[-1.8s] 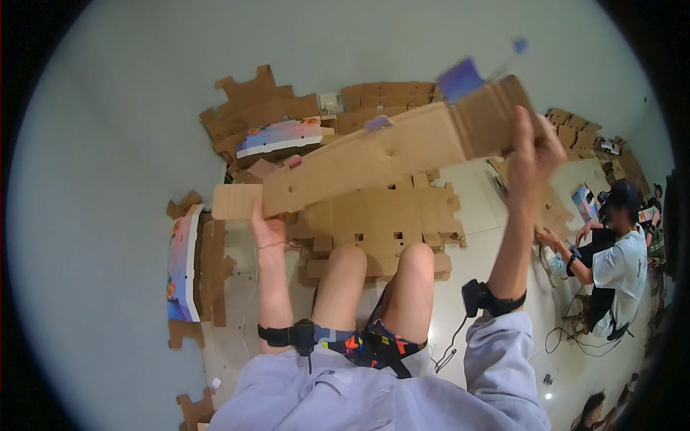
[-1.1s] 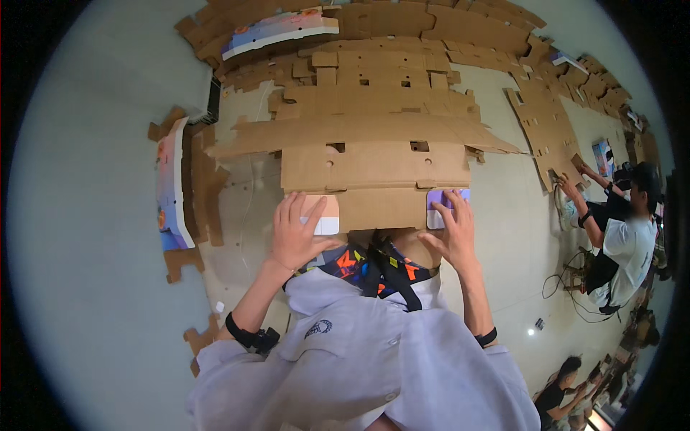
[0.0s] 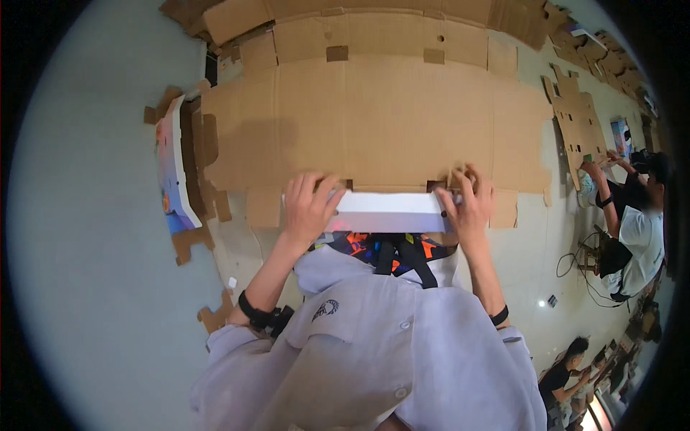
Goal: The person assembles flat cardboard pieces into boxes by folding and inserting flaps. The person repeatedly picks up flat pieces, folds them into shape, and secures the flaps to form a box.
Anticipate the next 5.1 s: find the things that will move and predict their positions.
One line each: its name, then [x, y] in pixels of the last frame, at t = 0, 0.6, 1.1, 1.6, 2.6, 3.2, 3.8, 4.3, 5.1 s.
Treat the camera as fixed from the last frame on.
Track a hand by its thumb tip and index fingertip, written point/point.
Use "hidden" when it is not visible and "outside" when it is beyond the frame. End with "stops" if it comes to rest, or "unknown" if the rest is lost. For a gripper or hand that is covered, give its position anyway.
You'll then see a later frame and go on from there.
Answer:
printed cardboard box blank: [383, 124] [385, 124] [385, 131] [387, 154] [387, 179] [389, 178] [387, 153] [389, 153] [390, 183]
left hand: [342, 194]/[335, 178] [361, 228]/[359, 200] [368, 227]/[350, 206] [364, 254]/[345, 231] [375, 236]/[360, 237] [236, 76]/[244, 81] [271, 46]/[276, 50] [314, 67]/[296, 50] [331, 126]/[348, 88]
right hand: [437, 193]/[452, 180] [423, 232]/[430, 199] [413, 215]/[438, 204] [406, 234]/[430, 236] [409, 232]/[423, 237] [532, 111]/[521, 114] [509, 70]/[497, 75] [462, 73]/[472, 55] [455, 130]/[449, 93]

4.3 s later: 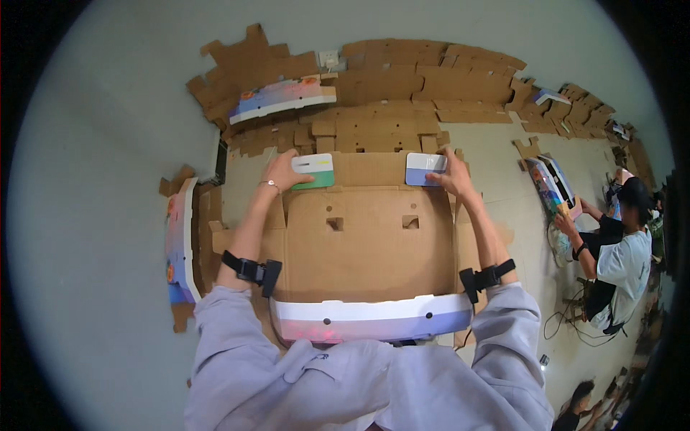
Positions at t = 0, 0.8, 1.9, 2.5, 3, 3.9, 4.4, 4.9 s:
printed cardboard box blank: [371, 250] [372, 275] [372, 285] [373, 275] [379, 266] [381, 264] stops
left hand: [311, 176]/[297, 158] [323, 228]/[337, 195] [337, 259]/[354, 231] [222, 304]/[227, 306] [233, 272]/[258, 267] [274, 260]/[265, 247] [277, 258]/[268, 246] [279, 251]/[280, 248]
right hand: [430, 175]/[439, 156] [425, 226]/[420, 194] [433, 242]/[430, 217] [511, 311]/[505, 309] [510, 272]/[493, 260] [492, 265]/[489, 255] [472, 263]/[479, 258] [479, 252]/[468, 254]

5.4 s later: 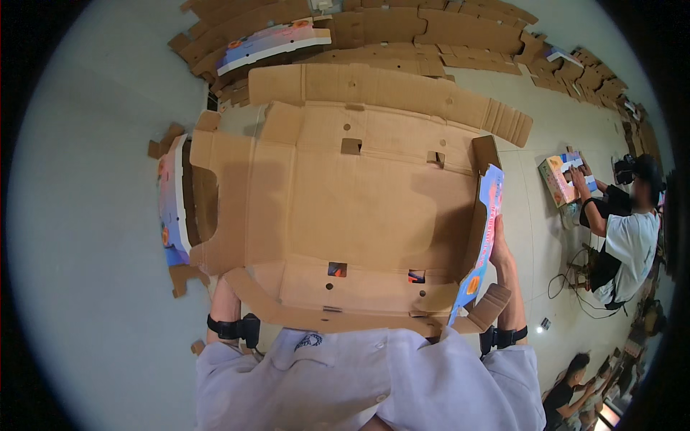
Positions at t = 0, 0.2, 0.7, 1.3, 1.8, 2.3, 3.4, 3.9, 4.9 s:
printed cardboard box blank: [372, 207] [370, 202] [378, 190] [380, 194] [382, 200] [377, 196] [378, 203] [381, 204] [383, 198]
left hand: [238, 222]/[253, 218] [246, 200]/[260, 192] [324, 189]/[300, 163] [312, 202]/[284, 166] [314, 201]/[289, 166] [321, 203]/[291, 162] [276, 115]/[297, 125] [283, 117]/[296, 142] [261, 263]/[269, 258]
right hand: [497, 215]/[476, 212] [497, 196]/[474, 194] [444, 174]/[469, 159] [449, 199]/[468, 170] [458, 197]/[467, 170] [451, 194]/[473, 157] [483, 130]/[467, 142] [478, 133]/[477, 152] [492, 280]/[485, 263]

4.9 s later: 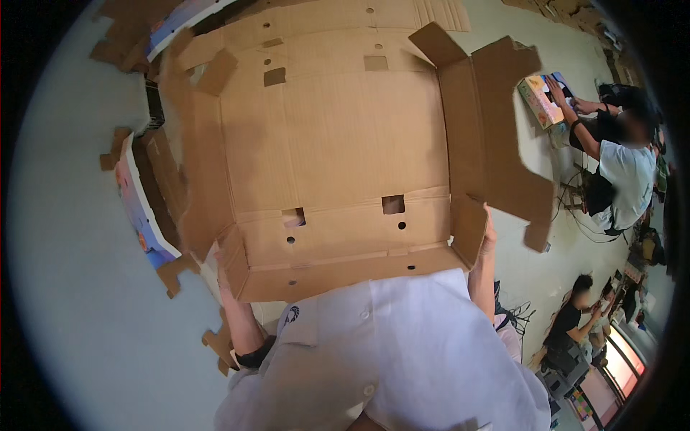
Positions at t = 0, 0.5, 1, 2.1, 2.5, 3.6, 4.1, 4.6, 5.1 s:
printed cardboard box blank: [336, 145] [328, 163] [321, 175] [343, 129] [335, 121] [511, 38] [530, 83] stops
left hand: [231, 247]/[238, 238] [188, 202]/[201, 201] [182, 221]/[189, 202] [187, 201]/[199, 200] [202, 205]/[200, 196] [454, 111]/[452, 89] [206, 191]/[201, 180] [278, 296]/[277, 293] [275, 262]/[274, 260]
right hand: [479, 219]/[469, 198] [498, 164]/[489, 167] [520, 160]/[500, 145] [441, 263]/[432, 246] [380, 270]/[376, 251] [529, 133]/[522, 126] [480, 120]/[477, 122] [421, 108]/[427, 110] [410, 110]/[417, 108]

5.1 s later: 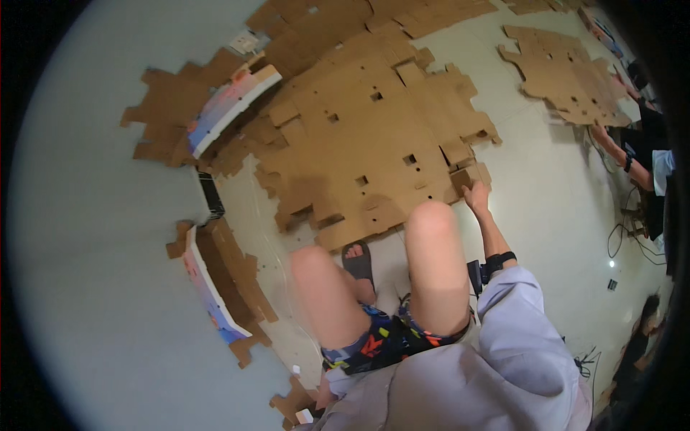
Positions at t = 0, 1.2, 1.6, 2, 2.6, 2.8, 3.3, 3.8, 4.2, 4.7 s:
printed cardboard box blank: [369, 140] [355, 295] [352, 278] [336, 286] [344, 272] [346, 270] [353, 294] [350, 284] [370, 301] [361, 300]
left hand: [341, 344]/[341, 342] [317, 347]/[299, 331] [343, 332]/[318, 315] [331, 354]/[313, 346] [350, 329]/[343, 316] [368, 340]/[363, 322] [367, 370]/[361, 354] [349, 309]/[341, 318] [364, 337]/[356, 342] [305, 314]/[308, 304]
right hand: [462, 185]/[469, 180] [453, 309]/[461, 296] [433, 305]/[436, 284] [430, 335]/[453, 323] [425, 296]/[416, 274] [411, 336]/[400, 319] [428, 358]/[427, 340] [399, 297]/[415, 297] [418, 326]/[420, 314] [440, 277]/[443, 265]

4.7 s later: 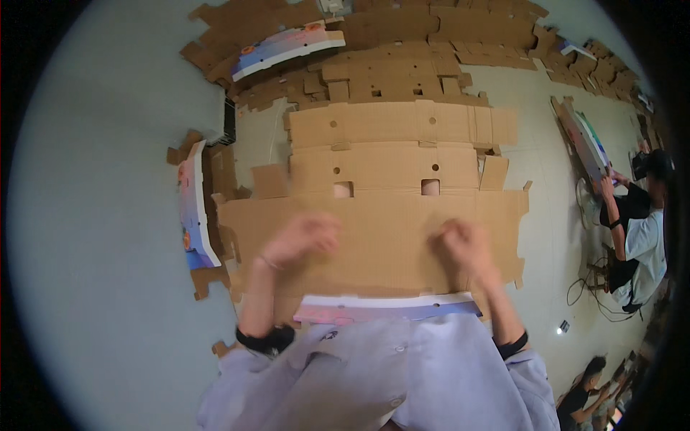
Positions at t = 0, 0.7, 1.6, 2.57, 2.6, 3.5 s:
printed cardboard box blank: [383, 221] [390, 217] [389, 229] [389, 252] [389, 252] [376, 224]
left hand: [325, 221]/[328, 214] [281, 96]/[292, 110] [367, 190]/[370, 153] [366, 226]/[378, 190] [367, 224]/[377, 186] [231, 285]/[235, 284]
right hand: [452, 222]/[453, 216] [467, 104]/[469, 93] [437, 186]/[438, 155] [415, 224]/[406, 189] [415, 221]/[407, 184] [529, 294]/[526, 290]

